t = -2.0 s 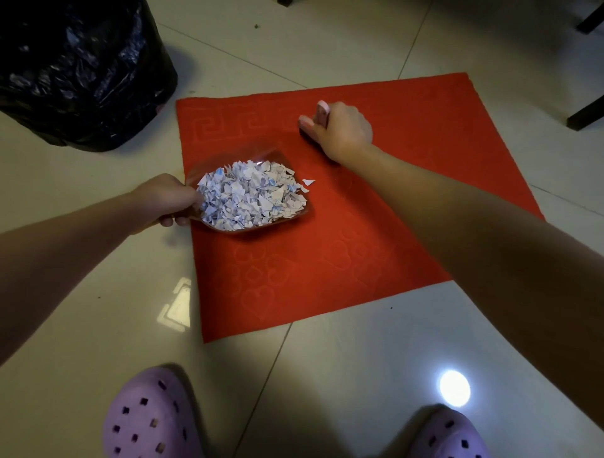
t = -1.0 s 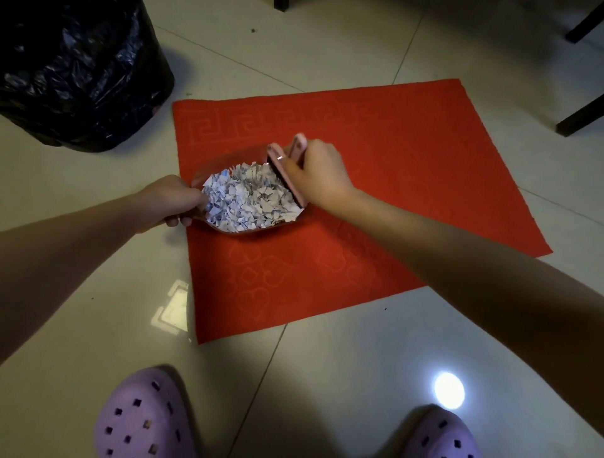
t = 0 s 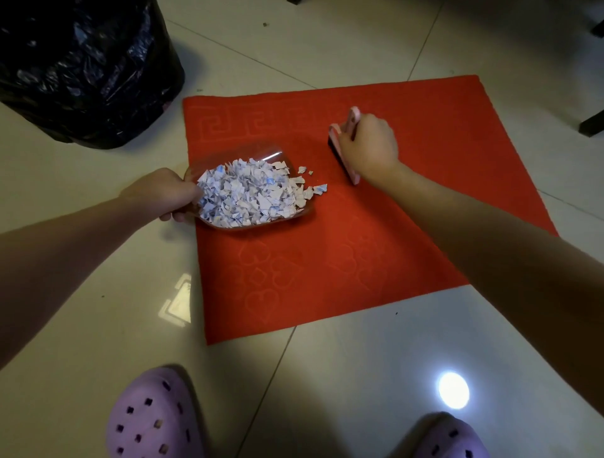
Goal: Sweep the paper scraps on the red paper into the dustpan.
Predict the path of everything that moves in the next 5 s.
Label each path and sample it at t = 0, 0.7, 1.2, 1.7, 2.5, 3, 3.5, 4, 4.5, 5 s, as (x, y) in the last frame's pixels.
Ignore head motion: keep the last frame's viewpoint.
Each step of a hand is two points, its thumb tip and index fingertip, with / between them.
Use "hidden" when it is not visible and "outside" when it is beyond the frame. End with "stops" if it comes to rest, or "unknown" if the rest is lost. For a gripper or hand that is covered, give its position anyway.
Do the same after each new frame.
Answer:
translucent brown dustpan: (249, 188) (244, 191) (243, 191) (244, 190) (228, 192) (233, 187) (245, 187) (266, 191) (272, 190) (277, 189)
pink hand brush with black bristles: (345, 146) (327, 148) (323, 140) (289, 133) (303, 148) (296, 155) (329, 149) (363, 152) (393, 144) (382, 135)
pile of white and blue paper scraps: (253, 193) (248, 196) (247, 197) (247, 196) (231, 198) (236, 193) (248, 193) (268, 196) (275, 196) (279, 195)
left hand: (196, 201)/(192, 216) (193, 206)/(189, 219) (193, 208)/(190, 220) (194, 208)/(191, 220) (177, 216)/(173, 227) (183, 208)/(179, 219) (196, 206)/(191, 218) (216, 203)/(211, 214) (222, 203)/(216, 214) (227, 201)/(221, 210)
right hand: (337, 121)/(345, 145) (323, 129)/(328, 140) (318, 122)/(318, 128) (283, 131)/(295, 126) (297, 133)/(312, 144) (298, 136)/(308, 149) (325, 132)/(336, 151) (357, 130)/(369, 156) (397, 114)/(400, 145) (388, 111)/(387, 123)

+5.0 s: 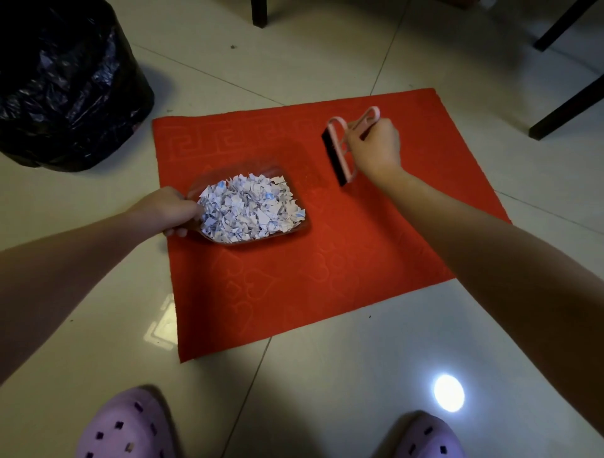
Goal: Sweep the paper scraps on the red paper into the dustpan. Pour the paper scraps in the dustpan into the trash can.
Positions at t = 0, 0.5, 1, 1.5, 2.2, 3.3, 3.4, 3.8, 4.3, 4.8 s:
translucent brown dustpan: (247, 202) (257, 197) (249, 191) (238, 203) (219, 198) (260, 85) (276, 90) (252, 56) outside outside
pink hand brush with black bristles: (343, 146) (322, 155) (352, 172) (294, 171) (295, 141) (343, 140) (350, 136) (351, 132) (283, 103) (244, 92)
pile of white and blue paper scraps: (250, 208) (259, 204) (251, 195) (242, 207) (223, 203) (268, 99) (281, 104) (261, 75) (147, 7) outside
left hand: (198, 217)/(192, 226) (207, 209)/(204, 220) (202, 210)/(196, 219) (189, 215)/(186, 226) (169, 219)/(168, 229) (207, 139)/(204, 146) (217, 140)/(213, 148) (198, 107)/(197, 114) (95, 57)/(97, 72) outside
right hand: (346, 124)/(348, 136) (330, 144)/(323, 139) (349, 148)/(360, 170) (295, 152)/(299, 163) (298, 126)/(297, 134) (349, 106)/(351, 123) (358, 100)/(360, 113) (355, 102)/(359, 110) (280, 60)/(285, 75) (235, 45)/(239, 55)

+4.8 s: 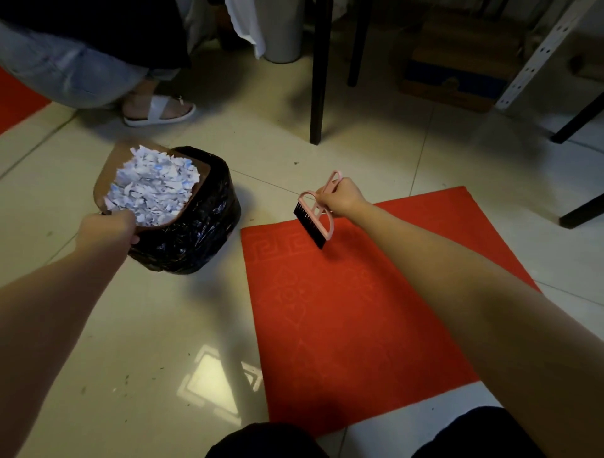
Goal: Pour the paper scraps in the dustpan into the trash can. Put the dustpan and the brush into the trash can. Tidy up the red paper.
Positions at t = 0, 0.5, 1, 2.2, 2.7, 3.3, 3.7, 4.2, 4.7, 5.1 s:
translucent brown dustpan: (149, 186) (157, 180) (154, 165) (184, 211) (182, 220) (173, 211) (167, 214) stops
pink hand brush with black bristles: (316, 215) (293, 202) (279, 190) (190, 174) (186, 183) (206, 194) stops
pile of white and blue paper scraps: (153, 186) (167, 190) (189, 203) (189, 203) hidden hidden hidden hidden hidden hidden
left hand: (126, 220)/(131, 228) (144, 218)/(131, 217) (130, 214)/(114, 197) (164, 213)/(149, 208) (179, 192)/(181, 188) (182, 202)/(159, 193) (273, 220)/(272, 211) (291, 301)/(278, 299) (322, 290)/(294, 261) (352, 325)/(335, 267)
right hand: (318, 196)/(319, 199) (291, 186)/(291, 187) (272, 168)/(276, 180) (192, 179)/(187, 175) (213, 216)/(193, 193) (285, 230)/(274, 230) (335, 248)/(324, 247) (386, 300)/(401, 265) (391, 313)/(423, 279) (396, 324)/(420, 286)

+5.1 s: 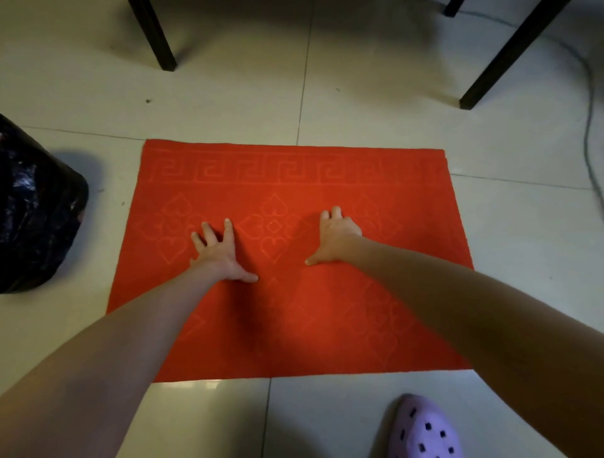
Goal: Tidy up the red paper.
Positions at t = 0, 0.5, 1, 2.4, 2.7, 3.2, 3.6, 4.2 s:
left hand: (257, 281)/(225, 220) (239, 292)/(212, 228) (258, 290)/(252, 219) (262, 285)/(255, 218) (262, 285)/(254, 217) (219, 229)/(205, 204) (184, 237)/(166, 191) (180, 236)/(165, 190)
right hand: (305, 265)/(326, 214) (301, 283)/(318, 231) (315, 275)/(337, 216) (320, 273)/(340, 213) (320, 273)/(339, 214) (248, 216)/(247, 199) (180, 189)/(173, 159) (182, 200)/(178, 173)

